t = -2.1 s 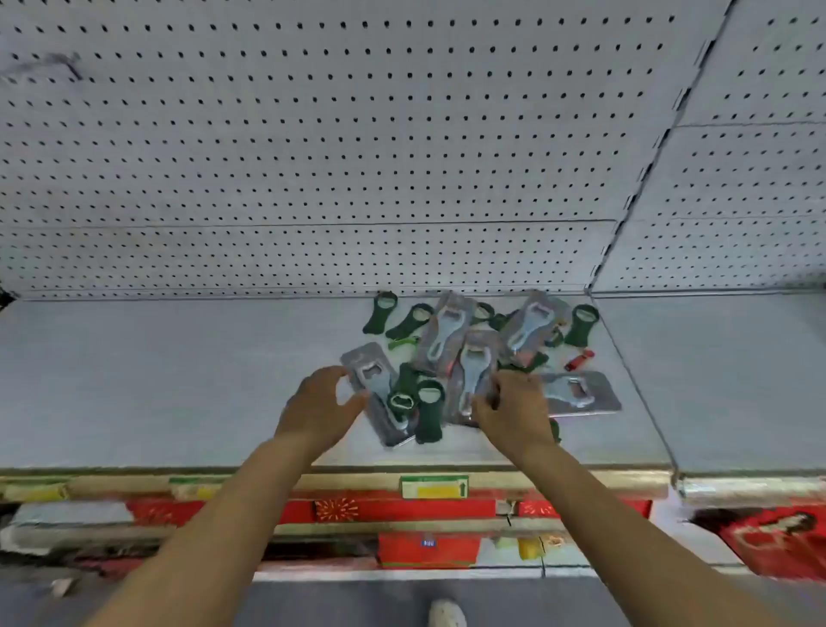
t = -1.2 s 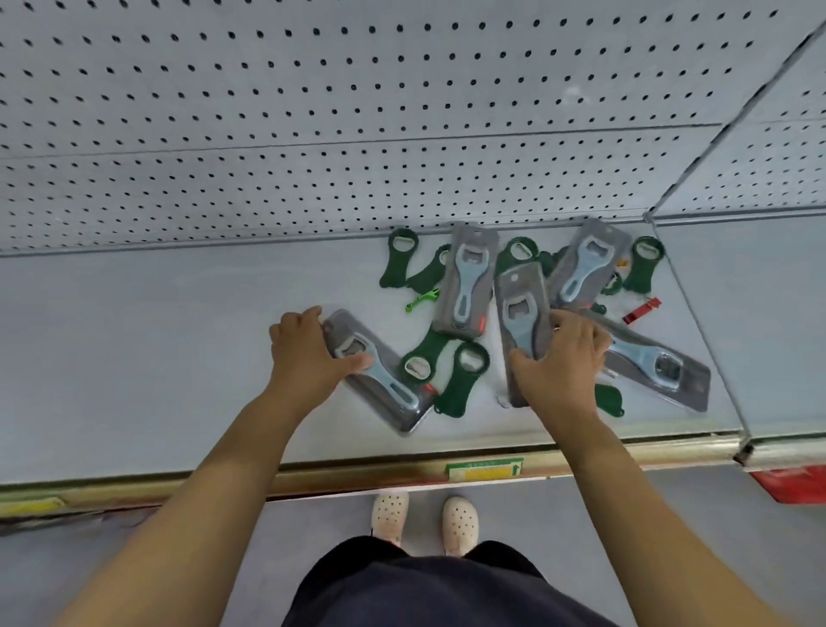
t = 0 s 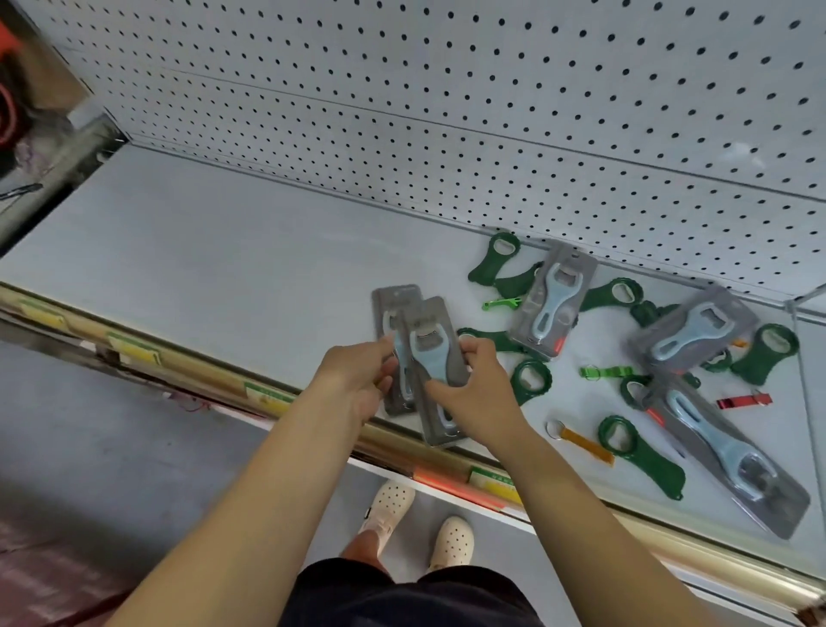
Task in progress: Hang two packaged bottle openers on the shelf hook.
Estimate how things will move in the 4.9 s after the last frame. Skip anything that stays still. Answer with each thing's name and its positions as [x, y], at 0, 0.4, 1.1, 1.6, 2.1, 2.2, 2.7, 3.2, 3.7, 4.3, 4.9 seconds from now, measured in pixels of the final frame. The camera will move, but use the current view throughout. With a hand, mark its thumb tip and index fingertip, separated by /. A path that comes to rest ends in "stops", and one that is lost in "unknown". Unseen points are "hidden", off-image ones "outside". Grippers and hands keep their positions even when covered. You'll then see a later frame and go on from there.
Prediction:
packaged light blue bottle opener: [394, 346] [399, 346] [320, 366] outside outside outside outside outside outside outside outside
packaged light blue bottle opener: [435, 368] [439, 369] [393, 361] [53, 333] outside outside outside outside outside outside hidden
left hand: [393, 338]/[392, 346] [383, 354]/[399, 363] [296, 392]/[299, 376] outside outside outside outside outside outside outside outside
right hand: [428, 381]/[455, 345] [430, 377]/[460, 345] [380, 379]/[412, 337] [2, 342]/[59, 293] outside outside outside outside outside outside outside

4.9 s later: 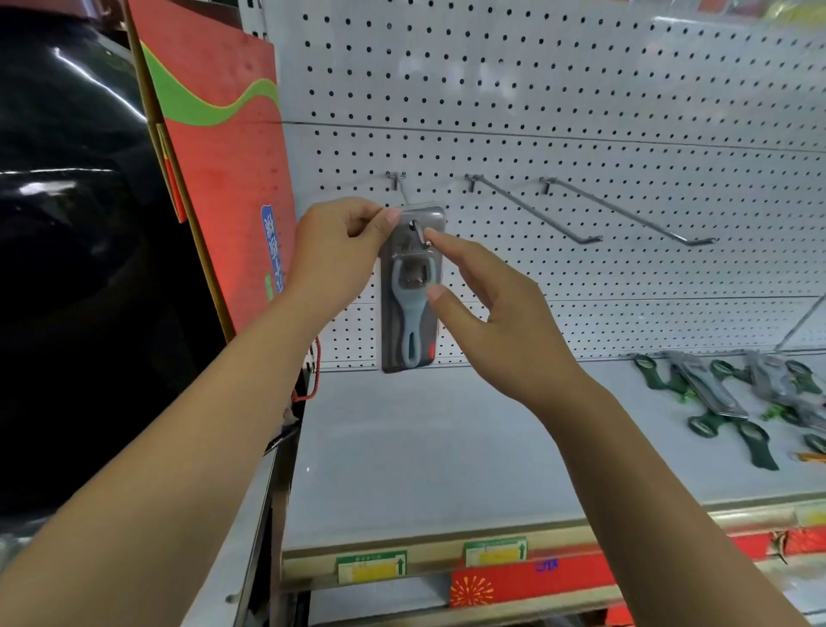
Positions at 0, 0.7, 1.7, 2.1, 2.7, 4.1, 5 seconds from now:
packaged light blue bottle opener: [410, 292] [396, 235] [398, 212] stops
packaged light blue bottle opener: [705, 383] [705, 383] [705, 383] [705, 383] [705, 383] [727, 361] [568, 432]
packaged light blue bottle opener: outside outside outside outside outside outside [676, 433]
left hand: [392, 211]/[400, 220] [384, 171]/[377, 195] [633, 425]/[606, 384] outside/[784, 435] [768, 417]/[736, 402] [765, 366]/[746, 367] [625, 444]/[595, 431]
right hand: [435, 289]/[426, 237] [423, 275]/[425, 234] [747, 458]/[747, 414] outside outside outside [703, 438]/[690, 426]

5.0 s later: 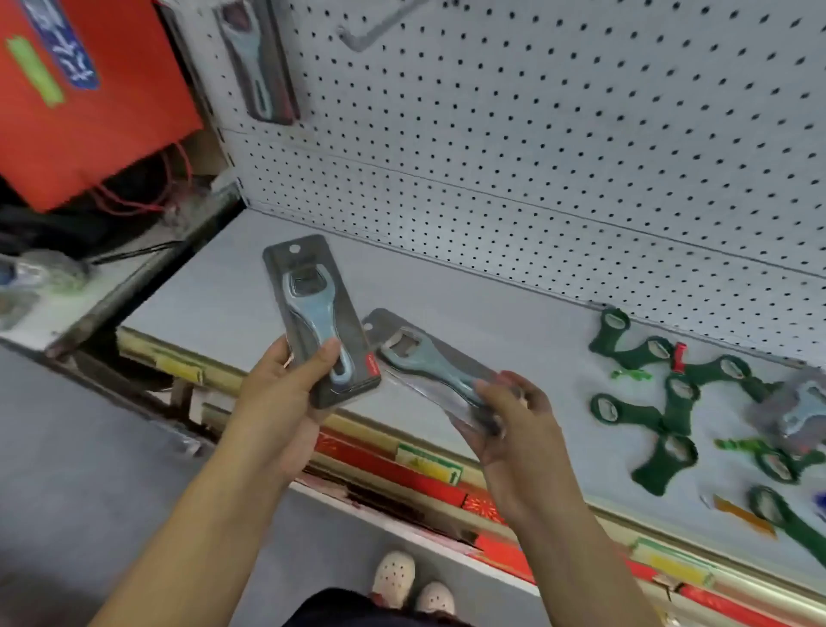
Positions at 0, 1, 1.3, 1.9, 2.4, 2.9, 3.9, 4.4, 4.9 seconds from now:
packaged light blue bottle opener: [320, 319] [111, 196] [95, 153] [54, 148] [21, 137] [81, 128] [226, 64] [247, 52] [256, 54]
packaged light blue bottle opener: [435, 370] [139, 217] outside outside [24, 79] outside [205, 80] [230, 75] hidden
left hand: [335, 347]/[333, 327] [92, 218]/[106, 192] [57, 158]/[68, 129] [12, 149]/[14, 132] outside outside/[46, 131] [164, 2]/[200, 59] [201, 20]/[223, 86] [185, 157]/[188, 125]
right hand: [471, 389]/[486, 376] [155, 175]/[177, 216] outside outside/[80, 105] [49, 19]/[104, 84] outside [88, 66]/outside [86, 77]/outside [204, 161]/[215, 106]

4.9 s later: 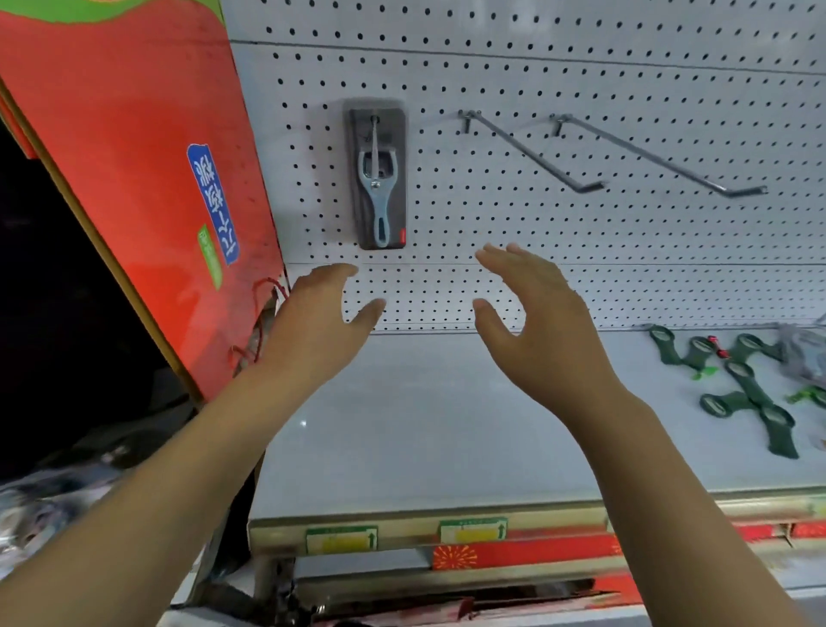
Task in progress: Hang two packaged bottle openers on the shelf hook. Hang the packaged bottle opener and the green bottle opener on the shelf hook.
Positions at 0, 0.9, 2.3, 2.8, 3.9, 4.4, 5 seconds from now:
packaged light blue bottle opener: [805, 352] [805, 352] outside outside [663, 426] [621, 411] [437, 282]
dark green bottle opener: [779, 430] [779, 430] [784, 425] [812, 416] [596, 403] [534, 417] [308, 300]
left hand: [380, 302]/[355, 271] [784, 532]/[744, 480] [806, 448]/[760, 423] [825, 426]/[810, 425] [625, 397]/[606, 408] [542, 412]/[555, 412] [301, 299]/[335, 300]
right hand: [479, 302]/[479, 252] outside [817, 360]/outside outside [704, 463]/[674, 428] [634, 415]/[621, 399] [459, 302]/[465, 240]

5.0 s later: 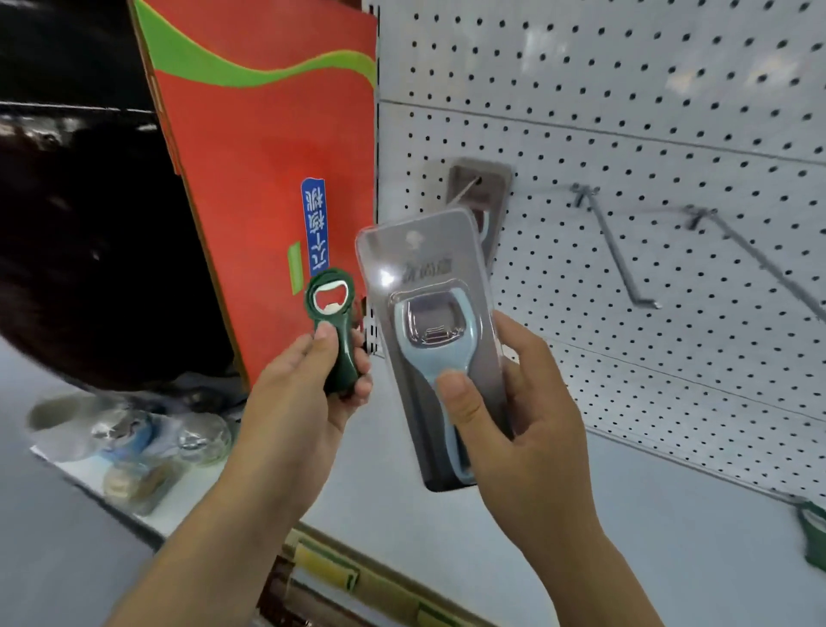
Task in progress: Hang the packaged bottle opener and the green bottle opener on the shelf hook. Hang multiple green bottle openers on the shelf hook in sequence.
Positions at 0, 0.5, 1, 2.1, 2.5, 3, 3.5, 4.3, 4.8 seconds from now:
packaged light blue bottle opener: [435, 349] [445, 301] [467, 246] [464, 233] stops
dark green bottle opener: [334, 326] [333, 310] [355, 316] [604, 413] [658, 347] [611, 308] [607, 273] [585, 261] [585, 261]
left hand: [328, 323]/[360, 333] [323, 309]/[348, 322] [344, 314]/[369, 333] [489, 285]/[522, 320] [588, 241]/[634, 249] [592, 228]/[635, 242] [583, 226]/[605, 213] [571, 517]/[584, 468] outside/[754, 594]
right hand: [442, 377]/[471, 316] [439, 306]/[462, 284] [457, 253]/[474, 277] [597, 416]/[577, 391] [681, 350]/[695, 317] [617, 300]/[640, 279] [615, 267]/[632, 267] [664, 585]/[693, 564] outside

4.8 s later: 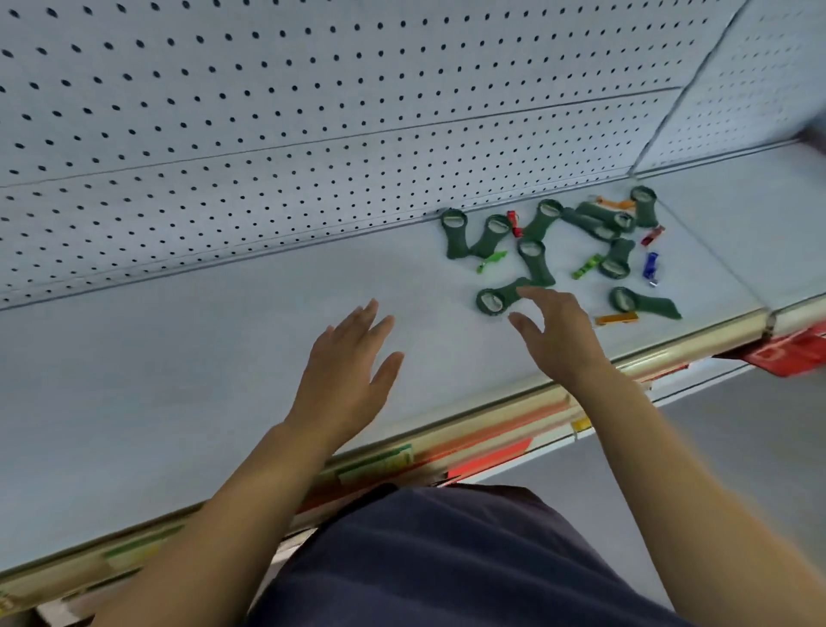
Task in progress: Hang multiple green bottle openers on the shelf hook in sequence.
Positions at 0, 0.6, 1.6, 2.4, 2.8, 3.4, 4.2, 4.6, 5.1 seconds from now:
dark green bottle opener: [503, 296] [501, 286] [542, 250] [259, 245] outside hidden hidden hidden hidden
dark green bottle opener: [454, 233] [454, 233] [452, 254] [102, 285] outside outside outside hidden outside
left hand: [399, 351]/[390, 313] [419, 298]/[405, 291] [446, 263]/[442, 276] [119, 307]/[51, 241] outside outside unknown
right hand: [514, 313]/[521, 288] [503, 295]/[503, 275] [535, 262]/[537, 253] [291, 273]/[278, 228] outside outside outside unknown

